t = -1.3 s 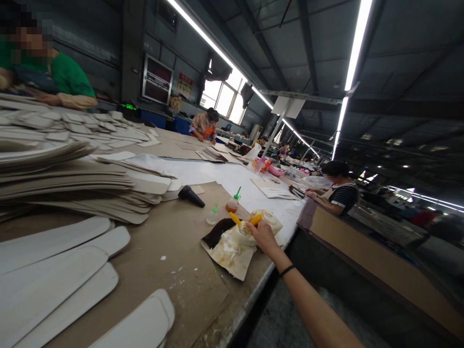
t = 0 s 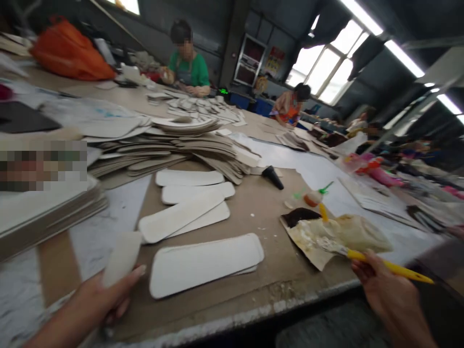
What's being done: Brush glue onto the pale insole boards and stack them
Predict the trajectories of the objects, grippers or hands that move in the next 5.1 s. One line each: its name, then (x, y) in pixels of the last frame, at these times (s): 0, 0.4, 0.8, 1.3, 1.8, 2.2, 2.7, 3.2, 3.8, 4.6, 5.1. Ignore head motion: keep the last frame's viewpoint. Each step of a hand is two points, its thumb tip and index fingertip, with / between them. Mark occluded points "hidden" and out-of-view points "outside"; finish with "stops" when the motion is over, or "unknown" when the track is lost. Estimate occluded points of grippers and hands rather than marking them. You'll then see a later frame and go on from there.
yellow-handled glue brush: (370, 260) (233, 265) (206, 265) (196, 266) (256, 258) (271, 258) (248, 260) (272, 262) (191, 269) (220, 288) (199, 256)
bunch of pale strips: hidden (118, 291) (115, 295) (117, 289) (126, 278) (129, 273) (127, 273) (125, 273) (127, 304) (163, 333) (101, 335)
single pale strip: hidden hidden hidden hidden hidden hidden hidden hidden hidden (193, 290) (210, 292)
right hand: (357, 248)/(360, 255) (228, 258)/(226, 259) (197, 258)/(199, 260) (189, 259)/(192, 262) (249, 252)/(248, 254) (260, 252)/(259, 252) (243, 256)/(240, 253) (264, 257)/(262, 253) (160, 281)/(171, 282) (194, 281)/(199, 284) (183, 269)/(192, 278)

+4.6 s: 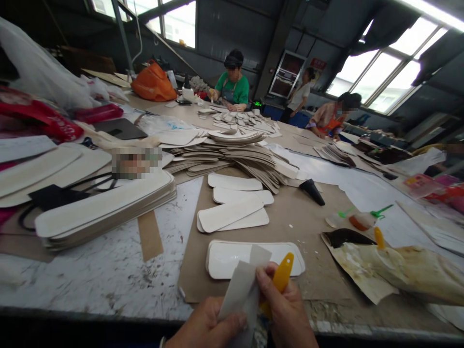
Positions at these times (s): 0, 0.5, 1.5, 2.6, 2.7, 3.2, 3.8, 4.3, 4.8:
yellow-handled glue brush: (279, 280) (253, 251) (278, 262) (302, 258) (305, 260) (311, 266) (314, 279) stops
bunch of pale strips: (233, 302) (185, 289) (193, 271) (209, 250) (208, 250) (191, 278) (182, 275) (182, 274) (178, 276)
pale insole board: (254, 260) (254, 260) (254, 260) (254, 260) (254, 260) (253, 261) (245, 267) stops
single pale strip: (255, 276) (265, 283) (251, 267) (251, 262) (251, 262) (253, 264) (244, 268) stops
left hand: (252, 317)/(244, 339) (215, 257)/(209, 258) (220, 255)/(204, 270) (226, 257)/(209, 275) (225, 259)/(210, 274) (217, 258)/(207, 266) (205, 261)/(190, 285) (205, 252)/(194, 267) (202, 248)/(193, 263)
right hand: (258, 267)/(257, 273) (240, 258)/(247, 268) (272, 264)/(272, 270) (302, 260)/(299, 262) (307, 265)/(302, 266) (299, 262)/(296, 266) (295, 261)/(295, 273) (295, 265)/(297, 281) (294, 267)/(297, 289)

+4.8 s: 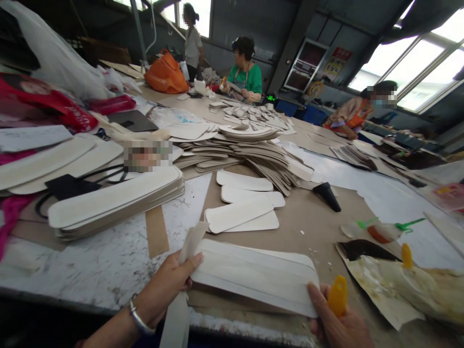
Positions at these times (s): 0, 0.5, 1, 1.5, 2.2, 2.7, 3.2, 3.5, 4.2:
yellow-handled glue brush: (336, 302) (336, 305) (312, 233) (277, 203) (302, 241) (274, 272) (284, 277) (298, 282) (301, 302)
bunch of pale strips: (183, 280) (185, 272) (192, 227) (197, 213) (199, 261) (195, 283) (198, 280) (207, 261) (208, 257)
pale insole board: (254, 278) (250, 276) (246, 228) (238, 217) stops
single pale strip: (254, 278) (250, 276) (246, 228) (239, 217) (240, 221) stops
left hand: (210, 253)/(200, 267) (210, 256)/(196, 271) (213, 221)/(202, 239) (212, 215)/(203, 228) (226, 249)/(217, 262) (227, 266)/(214, 284) (226, 269)/(211, 285) (226, 266)/(209, 287) (225, 270)/(207, 289)
right hand: (309, 283)/(311, 307) (310, 283)/(310, 305) (294, 216)/(293, 232) (274, 204)/(273, 205) (312, 226)/(289, 238) (262, 259)/(264, 267) (268, 266)/(271, 270) (286, 271)/(287, 276) (293, 291)/(287, 286)

